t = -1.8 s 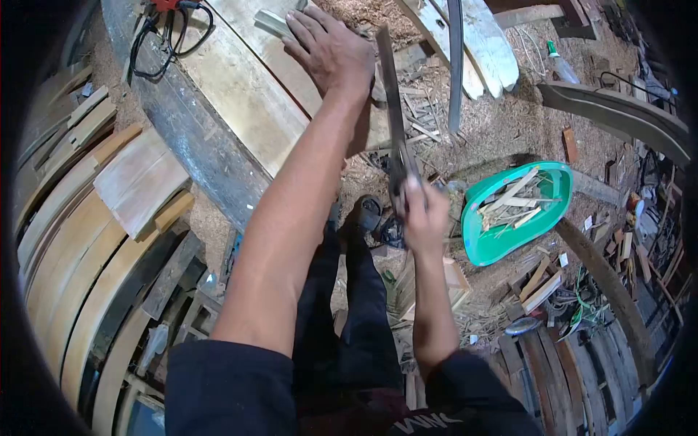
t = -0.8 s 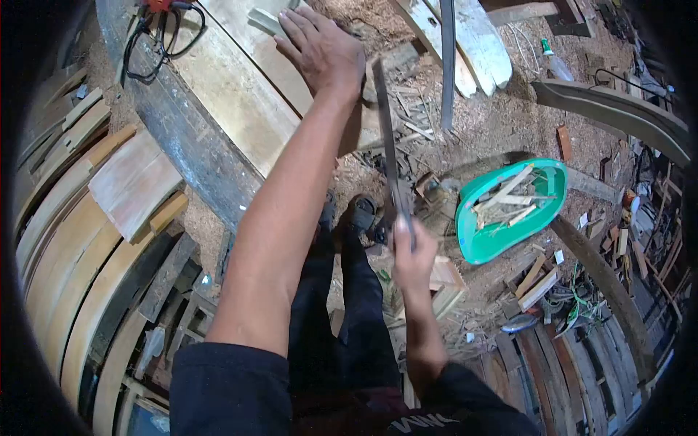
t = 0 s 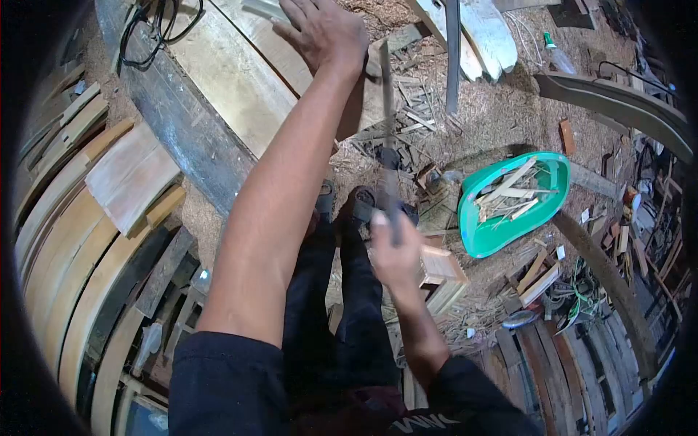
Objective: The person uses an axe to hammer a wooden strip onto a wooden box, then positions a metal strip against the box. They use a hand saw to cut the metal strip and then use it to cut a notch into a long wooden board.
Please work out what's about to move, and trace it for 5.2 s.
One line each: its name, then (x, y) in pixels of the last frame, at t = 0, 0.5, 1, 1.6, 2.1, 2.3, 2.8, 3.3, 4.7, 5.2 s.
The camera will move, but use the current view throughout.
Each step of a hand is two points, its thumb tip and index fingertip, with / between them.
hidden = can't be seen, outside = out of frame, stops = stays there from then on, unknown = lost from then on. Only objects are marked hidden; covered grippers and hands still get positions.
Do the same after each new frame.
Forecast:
hand saw with dark blade: (389, 158) (397, 172) (390, 138) (396, 125) (394, 162) (389, 119) (392, 126) (390, 152) (401, 169) (405, 134)
thin wooden strip: (310, 33) (310, 41) (310, 41) (308, 38) (306, 37) (306, 38) (308, 38) (307, 37) (311, 40) (332, 52)
left hand: (331, 7)/outside outside outside outside outside outside outside outside outside (351, 11)/outside
right hand: (376, 213)/(376, 221) (396, 233)/(396, 240) (388, 197)/(388, 209) (400, 183)/(401, 200) (391, 203)/(392, 215) (389, 178)/(387, 189) (396, 182)/(397, 197) (384, 205)/(385, 212) (388, 230)/(391, 241) (396, 194)/(394, 200)

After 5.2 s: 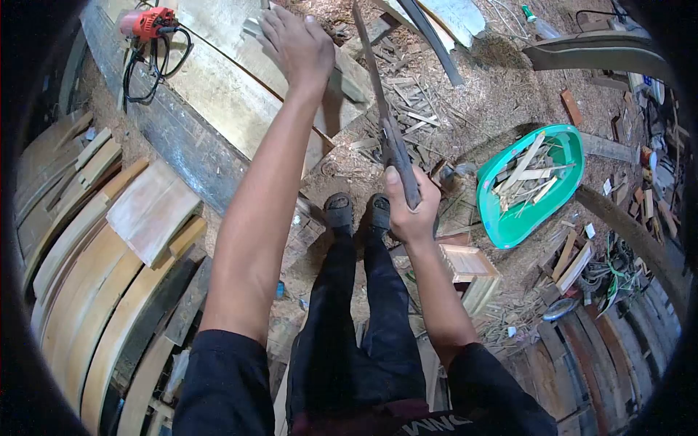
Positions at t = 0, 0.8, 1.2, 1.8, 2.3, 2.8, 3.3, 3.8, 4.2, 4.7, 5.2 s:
hand saw with dark blade: (385, 112) (371, 154) (366, 198) (394, 172) (377, 135) (377, 134) (384, 187) (385, 157) (384, 131) (382, 136) (413, 174)
thin wooden strip: (308, 57) (309, 58) (312, 58) (315, 58) (315, 48) (317, 47) (314, 52) (313, 51) (314, 49) (314, 50) (328, 58)
left hand: (315, 17)/(276, 6) (322, 23)/(289, 10) (321, 24)/(290, 9) (352, 68)/(339, 31) (349, 52)/(328, 19) (351, 53)/(331, 20) (348, 52)/(326, 20) (347, 52)/(327, 20) (349, 52)/(328, 19) (348, 55)/(329, 23) (361, 95)/(364, 58)
right hand: (388, 172)/(390, 181) (361, 209)/(364, 220) (356, 249)/(359, 259) (380, 226)/(380, 236) (372, 192)/(370, 208) (372, 192)/(370, 206) (378, 247)/(375, 257) (383, 215)/(383, 231) (380, 188)/(378, 205) (376, 197)/(378, 209) (405, 232)/(406, 247)

